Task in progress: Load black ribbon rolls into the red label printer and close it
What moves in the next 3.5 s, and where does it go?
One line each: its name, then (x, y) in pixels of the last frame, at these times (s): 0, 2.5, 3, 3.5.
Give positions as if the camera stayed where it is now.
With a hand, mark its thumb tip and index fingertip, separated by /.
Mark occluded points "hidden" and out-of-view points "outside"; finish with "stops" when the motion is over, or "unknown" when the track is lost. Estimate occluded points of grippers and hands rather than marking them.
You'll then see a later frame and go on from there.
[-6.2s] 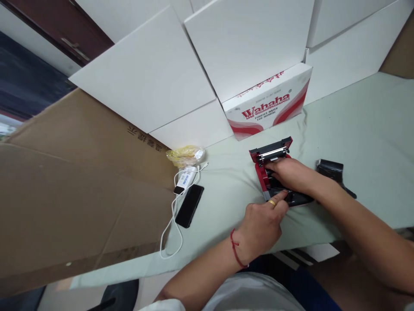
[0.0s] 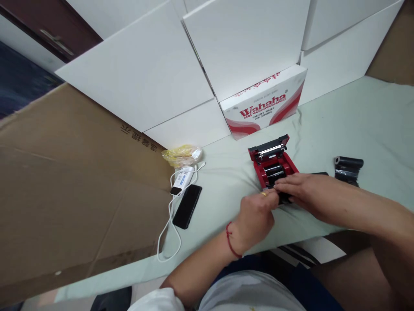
black ribbon roll: (274, 172) hidden (275, 173) (307, 169)
left hand: (265, 205)/(278, 211) (272, 192)/(256, 173) (235, 184)/(232, 199) (248, 186)/(237, 205)

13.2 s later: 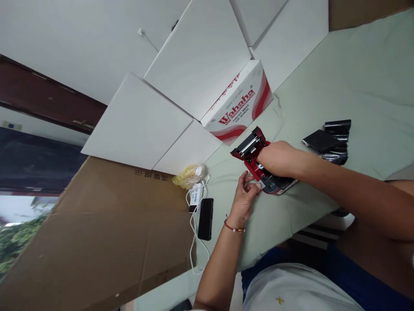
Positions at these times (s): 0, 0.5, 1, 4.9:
black ribbon roll: hidden hidden (295, 140) (291, 151)
left hand: (260, 183)/(249, 171) (250, 182)/(248, 170) (249, 181)/(246, 171) (264, 186)/(252, 169)

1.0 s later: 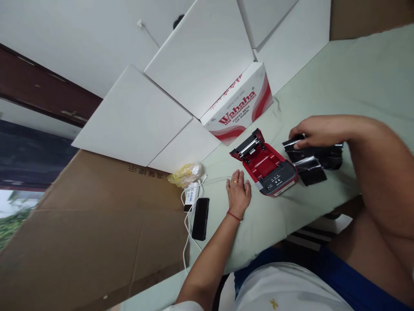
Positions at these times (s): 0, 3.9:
black ribbon roll: (294, 143) (289, 153)
left hand: (246, 182)/(244, 171) (263, 187)/(250, 170)
right hand: (296, 146)/(293, 146) (300, 190)/(292, 195)

